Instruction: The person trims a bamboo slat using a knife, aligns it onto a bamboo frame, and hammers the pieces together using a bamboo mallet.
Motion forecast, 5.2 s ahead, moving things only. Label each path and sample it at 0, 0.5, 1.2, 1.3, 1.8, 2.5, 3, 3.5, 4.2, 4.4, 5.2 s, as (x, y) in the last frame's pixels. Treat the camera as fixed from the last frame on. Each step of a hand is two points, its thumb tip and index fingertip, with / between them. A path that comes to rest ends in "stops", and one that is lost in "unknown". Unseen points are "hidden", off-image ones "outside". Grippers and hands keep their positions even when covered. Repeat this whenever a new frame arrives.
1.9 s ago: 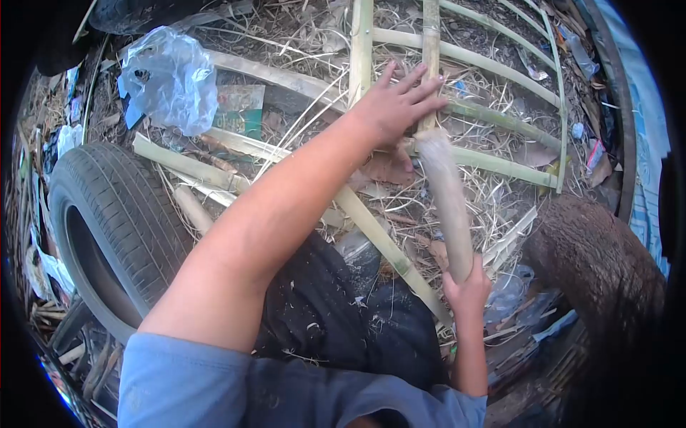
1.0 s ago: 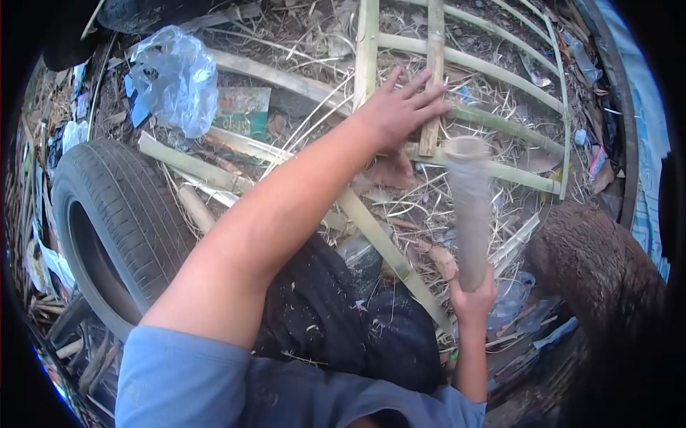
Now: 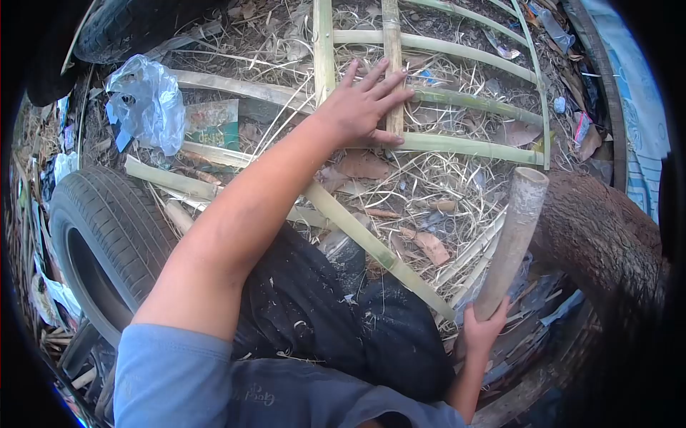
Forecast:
thick bamboo mallet: (509, 251) (455, 223) (434, 199) (438, 198) (438, 201) (451, 195) (437, 193) (451, 199) (483, 204) (480, 202) (460, 186)
right hand: (473, 303)/(494, 292) (442, 289)/(463, 270) (436, 270)/(463, 244) (435, 271)/(461, 246) (438, 275)/(461, 251) (431, 260)/(457, 241) (430, 254)/(453, 234) (437, 257)/(458, 238) (430, 263)/(451, 243) (432, 259)/(459, 243) (437, 252)/(459, 233)

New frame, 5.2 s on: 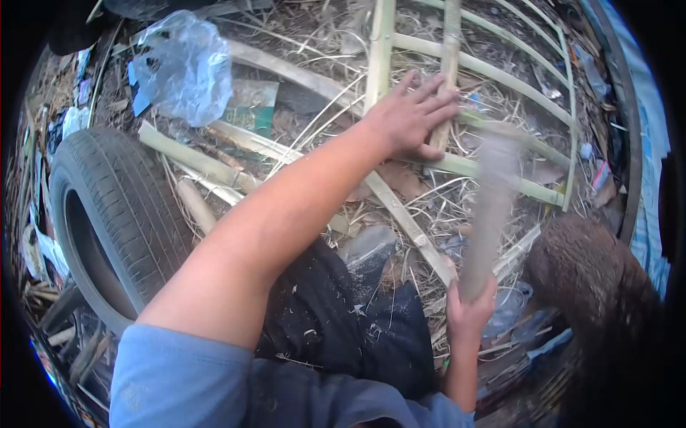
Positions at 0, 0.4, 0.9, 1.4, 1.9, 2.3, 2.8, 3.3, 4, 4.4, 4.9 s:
thick bamboo mallet: (490, 217) (466, 215) (457, 224) (486, 225) (511, 272) (496, 266) (494, 266) (494, 266) (494, 265) (484, 253) (484, 257)
brownish bamboo slat: (451, 53) (450, 55) (451, 56) (451, 52) (457, 52) (452, 52) (456, 54) (454, 55) (457, 51) (460, 38) (458, 41)
left hand: (442, 144)/(458, 95) (432, 166)/(459, 105) (408, 171)/(460, 101) (420, 166)/(464, 103) (434, 136)/(463, 128) (423, 138)/(453, 129) (435, 139)/(456, 129) (416, 167)/(457, 126) (436, 182)/(459, 122) (443, 184)/(463, 121) (444, 183)/(454, 125)
right hand: (456, 277)/(480, 263) (446, 279)/(471, 264) (442, 286)/(468, 270) (448, 282)/(472, 270) (467, 319)/(491, 312) (464, 314)/(486, 306) (460, 316)/(482, 307) (459, 317)/(482, 308) (456, 320)/(483, 310) (449, 316)/(477, 303) (450, 318)/(475, 305)

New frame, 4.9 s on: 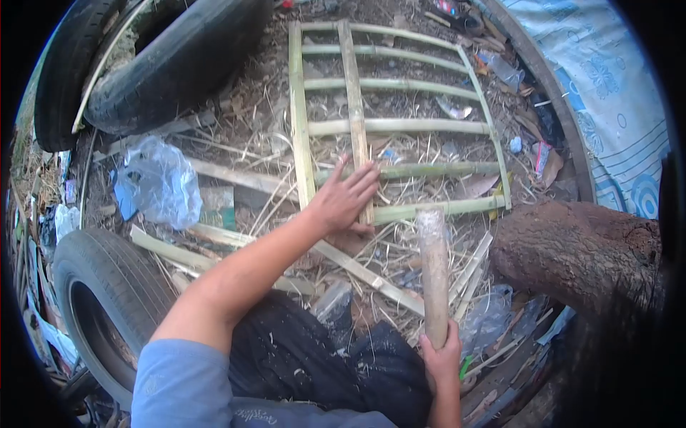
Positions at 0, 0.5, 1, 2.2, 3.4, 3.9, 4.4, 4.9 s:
thick bamboo mallet: (435, 278) (412, 271) (412, 276) (425, 274) (441, 272) (410, 261) (457, 275) (421, 262)
brownish bamboo slat: (356, 113) (356, 121) (356, 124) (353, 125) (351, 124) (351, 127) stops
left hand: (376, 232)/(372, 183) (357, 236)/(383, 177) (356, 233)/(383, 176) (355, 232)/(381, 177) (355, 239)/(379, 177) unknown
right hand: (422, 337)/(442, 319) (412, 330)/(431, 309) (408, 325)/(428, 305) (407, 318)/(425, 299) (408, 320)/(427, 304) (412, 319)/(429, 300) (411, 318)/(429, 301) (417, 318)/(431, 303)

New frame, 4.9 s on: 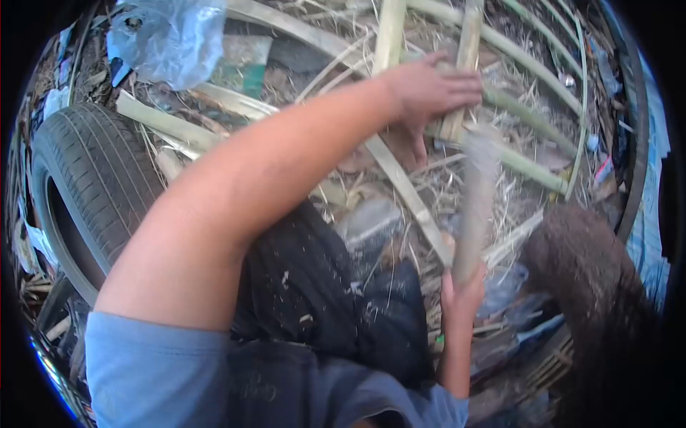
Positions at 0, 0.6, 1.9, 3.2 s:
thick bamboo mallet: (477, 211) (468, 207) (473, 198) (514, 315)
bamboo lattice frame: (498, 43) (498, 43) (517, 48) (554, 67)
brownish bamboo slat: (472, 26) (472, 23) (489, 22) (567, 64)
left hand: (418, 160)/(482, 99) (416, 156)/(480, 97) (406, 148)/(421, 113) (467, 192)/(469, 165)
right hand: (449, 273)/(470, 263) (451, 277)/(469, 266) (448, 264)/(473, 248) (482, 344)/(501, 344)

